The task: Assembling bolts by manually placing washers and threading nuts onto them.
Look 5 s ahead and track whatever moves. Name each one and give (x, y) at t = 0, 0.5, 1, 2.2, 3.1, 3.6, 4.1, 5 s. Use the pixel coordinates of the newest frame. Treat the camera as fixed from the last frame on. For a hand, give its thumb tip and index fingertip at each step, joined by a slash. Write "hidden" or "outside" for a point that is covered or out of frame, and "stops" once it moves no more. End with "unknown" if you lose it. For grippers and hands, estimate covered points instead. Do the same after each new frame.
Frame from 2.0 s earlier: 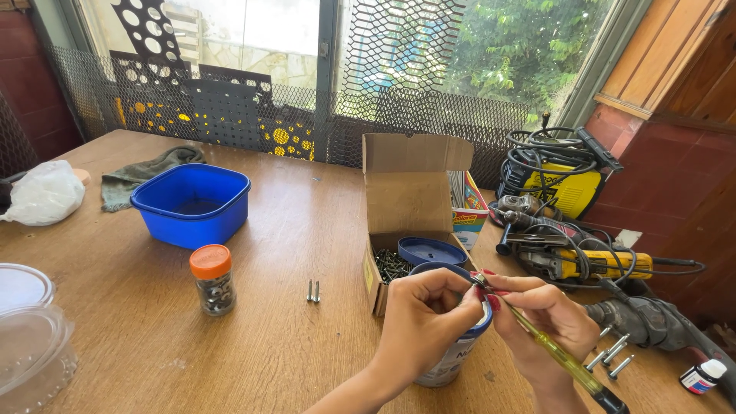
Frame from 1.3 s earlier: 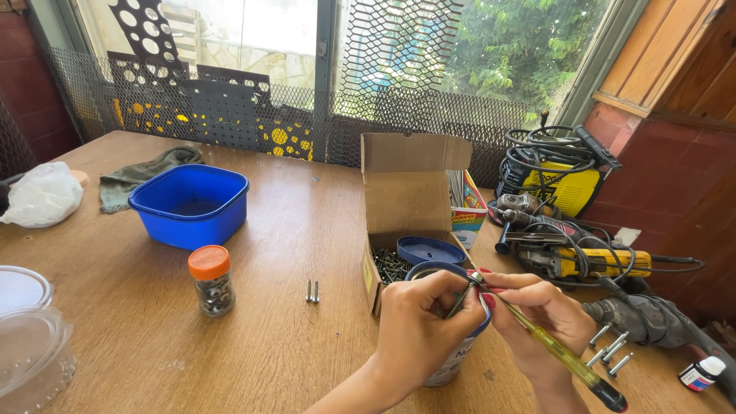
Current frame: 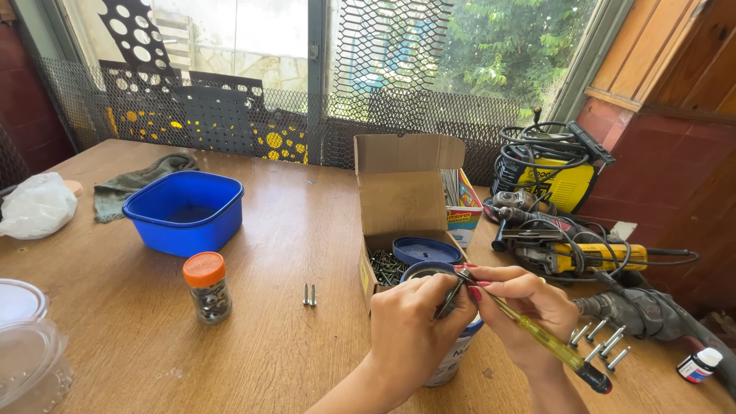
hex-head bolt with washer: (455, 287) (463, 277) (456, 280) (460, 284) (463, 284) (463, 282) (467, 276) (460, 279)
left hand: (465, 287)/(455, 294) (462, 277)/(468, 293) (465, 284)/(463, 289) (470, 287)/(464, 289) (472, 288)/(466, 283) (469, 286)/(460, 286) (468, 282)/(458, 281) (467, 286)/(466, 280)

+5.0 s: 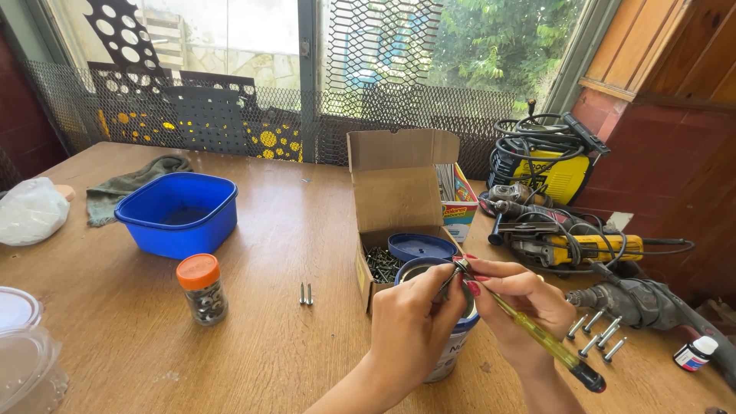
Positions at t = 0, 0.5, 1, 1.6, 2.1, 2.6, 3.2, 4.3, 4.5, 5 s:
yellow-handled screwdriver: (543, 337) (543, 340) (544, 342) (543, 341) (546, 340) (549, 344) (554, 342) (551, 332) (556, 322) (545, 315)
hex-head bolt with washer: (453, 276) (439, 280) (450, 276) (454, 277) (460, 277) (456, 279) (457, 280) (478, 276) (467, 275) (464, 278)
left hand: (460, 282)/(460, 276) (461, 282)/(457, 279) (460, 281)/(455, 278) (462, 284)/(456, 279) (462, 283)/(457, 281) (462, 284)/(457, 282) (465, 287)/(460, 281) (463, 277)/(470, 309) (465, 278)/(472, 307) (471, 279)/(473, 270)
right hand: (476, 292)/(484, 289) (477, 293)/(486, 289) (478, 294)/(486, 291) (479, 293)/(488, 291) (480, 294)/(488, 291) (480, 295)/(491, 293) (487, 289)/(497, 291) (477, 283)/(477, 266) (485, 278)/(481, 259) (482, 268)/(470, 248)

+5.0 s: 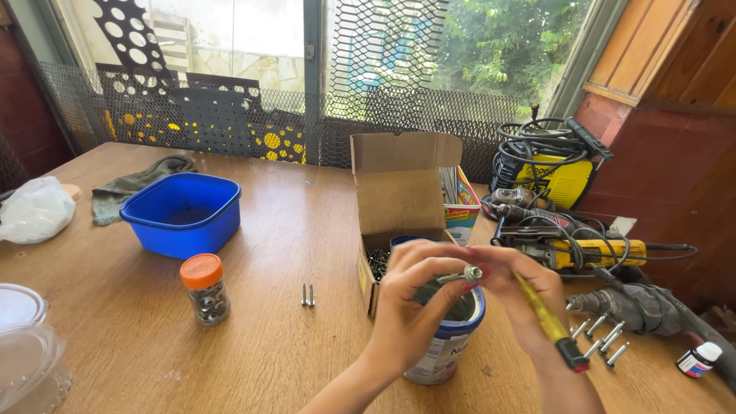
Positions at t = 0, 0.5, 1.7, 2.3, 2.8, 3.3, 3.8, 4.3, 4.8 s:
yellow-handled screwdriver: (546, 319) (505, 341) (559, 290) (547, 343) (540, 316) (487, 268) (486, 304) (534, 305) (542, 312)
hex-head bolt with washer: (462, 275) (490, 303) hidden (538, 339) (579, 316) (579, 316) (579, 316) hidden hidden
hex-head bolt with washer: hidden hidden hidden hidden hidden (443, 238) (419, 238) (440, 254) (434, 282)
left hand: (471, 281)/(474, 272) (479, 300)/(490, 293) (415, 299)/(427, 304) (403, 305)/(419, 306) (470, 302)/(444, 309) (459, 259)/(459, 247) (425, 246)/(430, 240) (439, 259)/(450, 273) (439, 264)/(446, 290)
right hand: (483, 270)/(471, 250) (469, 297)/(457, 282) (530, 265)/(533, 264) (563, 334)/(545, 330) (547, 307)/(535, 291) (462, 244)/(470, 227) (451, 281)/(439, 267) (495, 255)/(472, 249) (480, 278)/(483, 267)

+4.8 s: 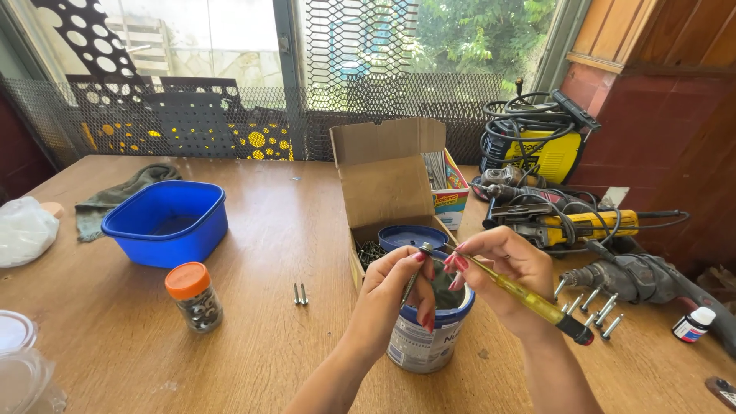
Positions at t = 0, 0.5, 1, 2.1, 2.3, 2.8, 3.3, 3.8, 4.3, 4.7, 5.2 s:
yellow-handled screwdriver: (523, 296) (539, 286) (537, 287) (541, 284) (542, 283) (544, 281) (544, 278) (548, 279) (548, 281) (548, 283) (539, 286)
hex-head bolt with washer: (415, 274) (420, 280) (421, 283) (422, 286) (422, 286) (423, 284) (424, 285) (425, 283) (428, 284) (429, 284) (433, 275)
left hand: (420, 255)/(428, 281) (429, 264)/(431, 289) (428, 264)/(430, 291) (432, 264)/(433, 290) (431, 264)/(433, 290) (433, 264)/(435, 289) (433, 265)/(436, 291) (433, 265)/(434, 291) (435, 267)/(436, 292) (436, 266)/(438, 290) (435, 266)/(443, 288)
right hand: (460, 267)/(463, 254) (464, 267)/(463, 261) (458, 268)/(455, 267) (461, 271)/(460, 269) (461, 271)/(460, 268) (461, 272)/(460, 271) (462, 273)/(460, 265) (463, 271)/(461, 268) (465, 271)/(462, 268) (462, 270)/(461, 267) (458, 269)/(455, 265)

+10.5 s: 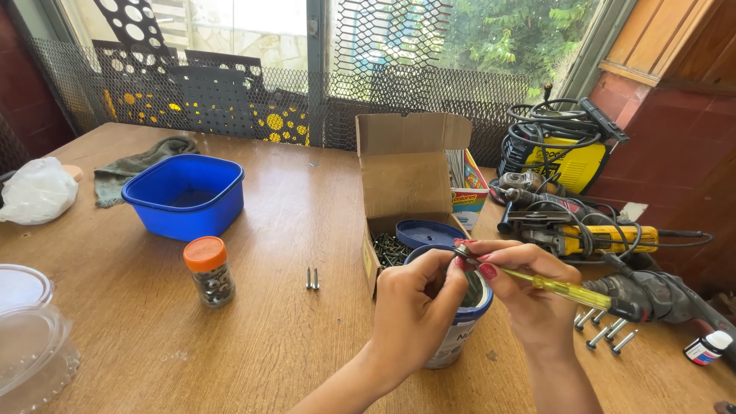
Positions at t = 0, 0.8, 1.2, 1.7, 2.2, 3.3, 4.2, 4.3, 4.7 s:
yellow-handled screwdriver: (563, 290) (560, 306) (561, 305) (556, 307) (564, 308) (557, 309) (570, 306) (573, 310) (566, 311)
left hand: (459, 264)/(464, 276) (462, 265)/(466, 281) (462, 265)/(460, 287) (462, 267)/(459, 286) (465, 269)/(462, 286) (465, 269)/(455, 272) (467, 261)/(487, 278) (466, 260)/(484, 280) (467, 265)/(480, 280)
right hand: (486, 267)/(486, 263) (480, 270)/(483, 265) (481, 271)/(484, 265) (475, 273)/(479, 265) (481, 273)/(487, 271) (477, 275)/(481, 270) (491, 274)/(495, 271) (492, 274)/(498, 274) (487, 275)/(492, 273)

